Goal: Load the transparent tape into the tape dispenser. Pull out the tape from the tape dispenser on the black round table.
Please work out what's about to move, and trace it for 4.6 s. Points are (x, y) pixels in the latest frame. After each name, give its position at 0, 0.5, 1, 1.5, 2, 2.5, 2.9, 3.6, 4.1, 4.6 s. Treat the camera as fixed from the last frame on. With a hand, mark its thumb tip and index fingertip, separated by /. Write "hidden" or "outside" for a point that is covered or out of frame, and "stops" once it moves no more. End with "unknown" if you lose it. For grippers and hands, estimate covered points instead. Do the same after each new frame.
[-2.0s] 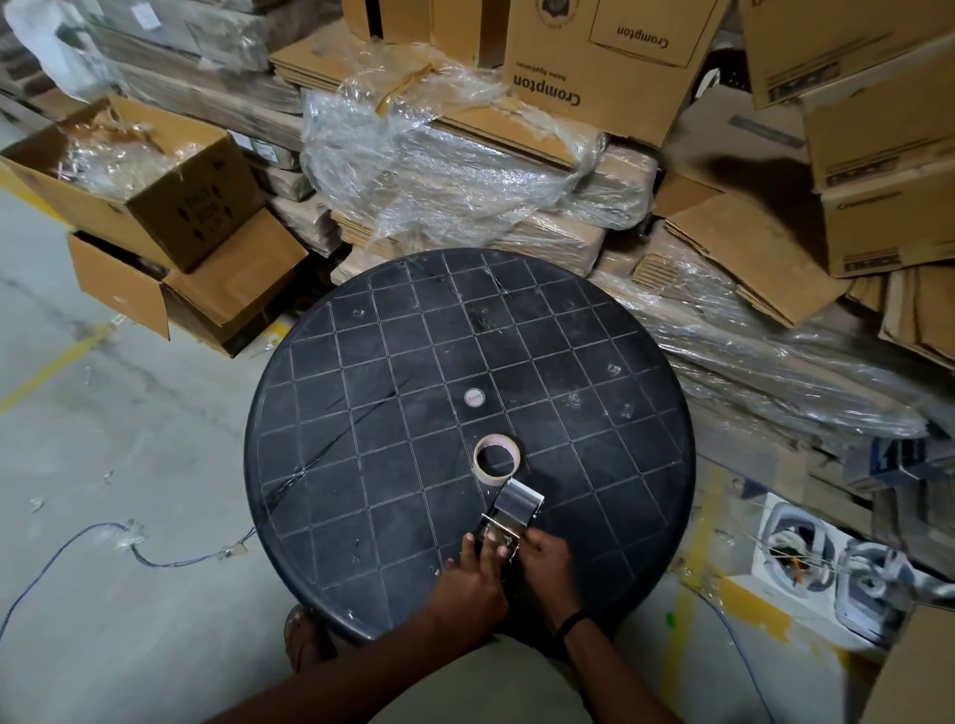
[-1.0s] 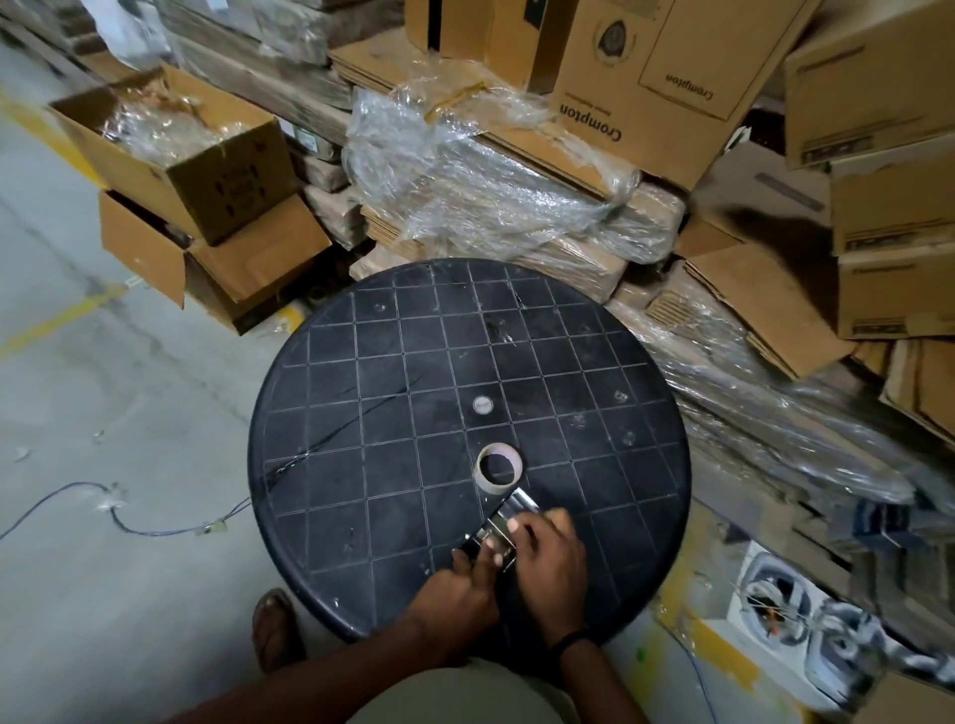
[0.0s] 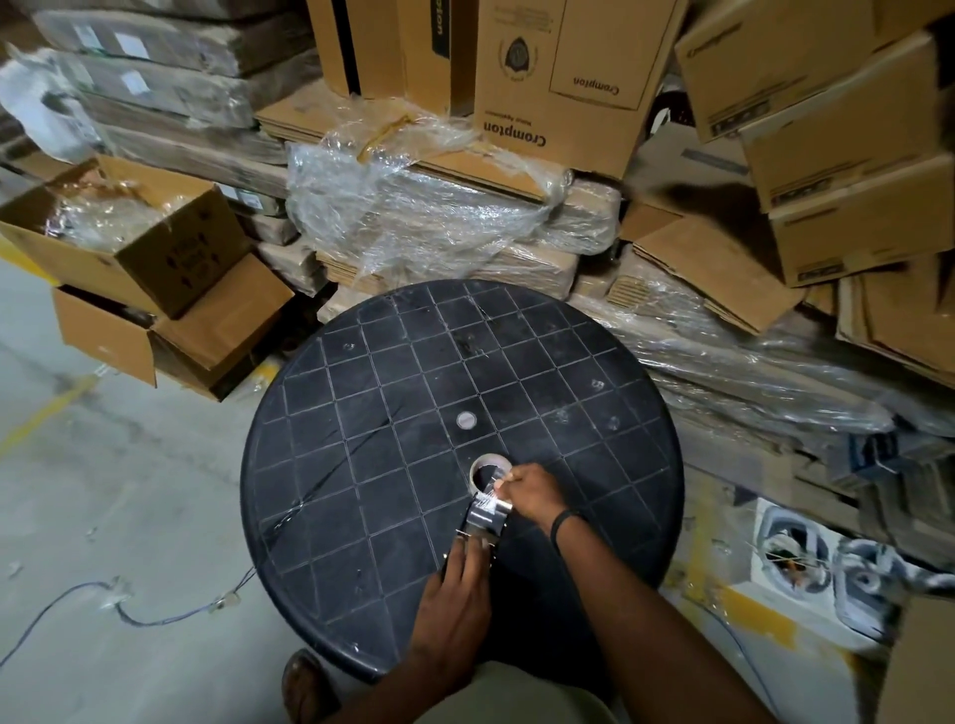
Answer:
tape dispenser with clear tape roll: (482, 522) (478, 516) (487, 511) (459, 524) (498, 496) (446, 532) (399, 565) (404, 564) (404, 566) (397, 670)
left hand: (470, 604)/(473, 572) (489, 589)/(484, 529) (487, 574)/(493, 521) (469, 586)/(446, 503) (498, 598)/(460, 503) (421, 654)/(402, 560) (307, 640)/(340, 566) (346, 624)/(368, 557) (364, 633)/(371, 560) (361, 655)/(390, 565)
right hand: (494, 491)/(498, 495) (494, 479)/(490, 480) (497, 491)/(497, 488) (504, 520)/(501, 556) (457, 552)/(434, 549) (409, 607)/(394, 597) (368, 630)/(359, 650) (373, 608)/(384, 619) (375, 621)/(386, 628) outside

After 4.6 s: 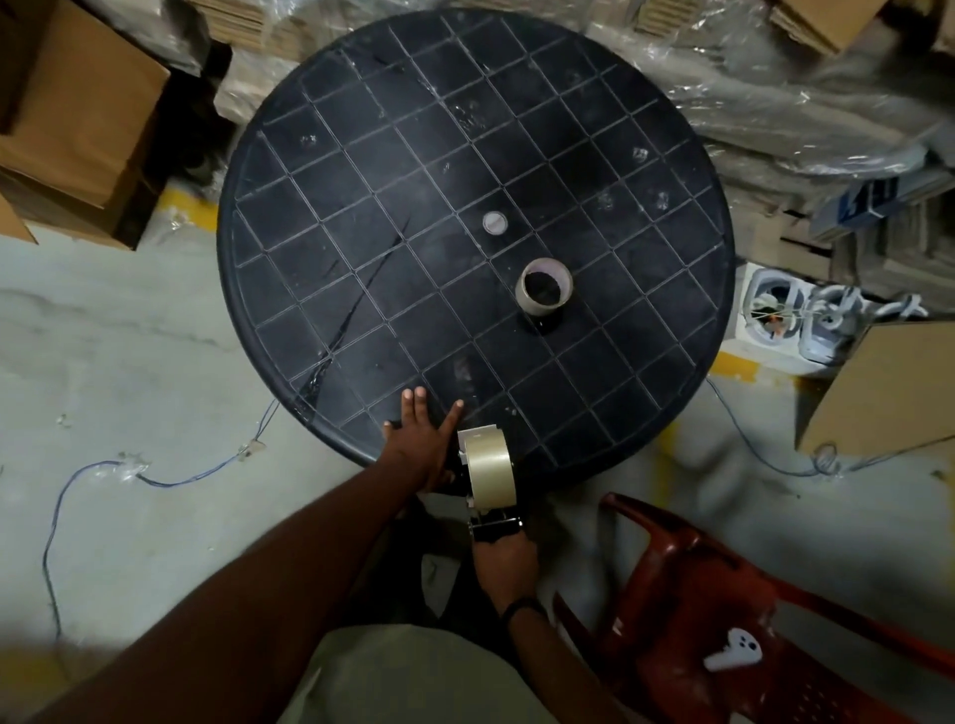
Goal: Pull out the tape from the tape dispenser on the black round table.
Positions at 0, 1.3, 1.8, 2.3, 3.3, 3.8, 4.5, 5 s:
tape dispenser with clear tape roll: (489, 482) (491, 510) (489, 487) (555, 581) (538, 333) (557, 244) (549, 226) (695, 140)
left hand: (453, 479)/(457, 396) (472, 483)/(454, 399) (449, 493)/(455, 398) (463, 466)/(454, 399) (500, 375)/(479, 353) (544, 256)/(479, 256) (483, 195)/(476, 192) (688, 121)/(613, 143)
right hand: (477, 532)/(483, 535) (481, 573)/(484, 578) (484, 558)/(488, 553) (530, 632)/(527, 674) (543, 420)/(546, 419) (586, 332)/(607, 273) (572, 340)/(564, 309) (629, 231)/(617, 133)

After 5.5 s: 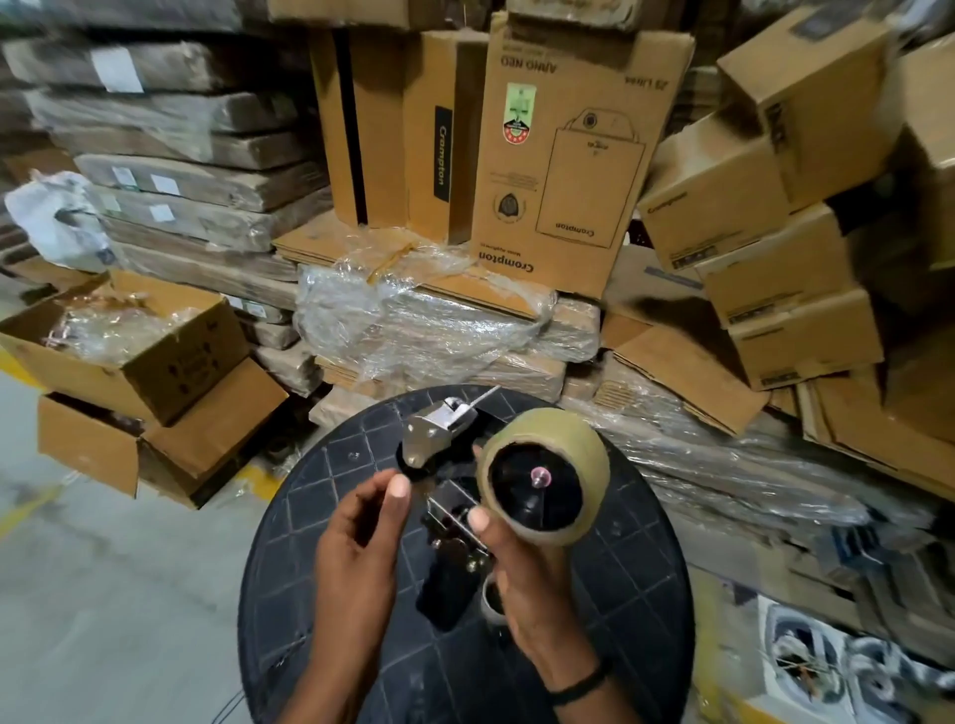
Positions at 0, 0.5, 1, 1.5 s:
tape dispenser with clear tape roll: (489, 490) (497, 482) (511, 497) (474, 557)
left hand: (407, 488)/(409, 471) (443, 524)/(397, 465) (531, 588)/(414, 469) (464, 644)/(444, 664)
right hand: (472, 509)/(495, 454) (513, 471)/(496, 448) (538, 488)/(489, 476) (511, 552)/(543, 532)

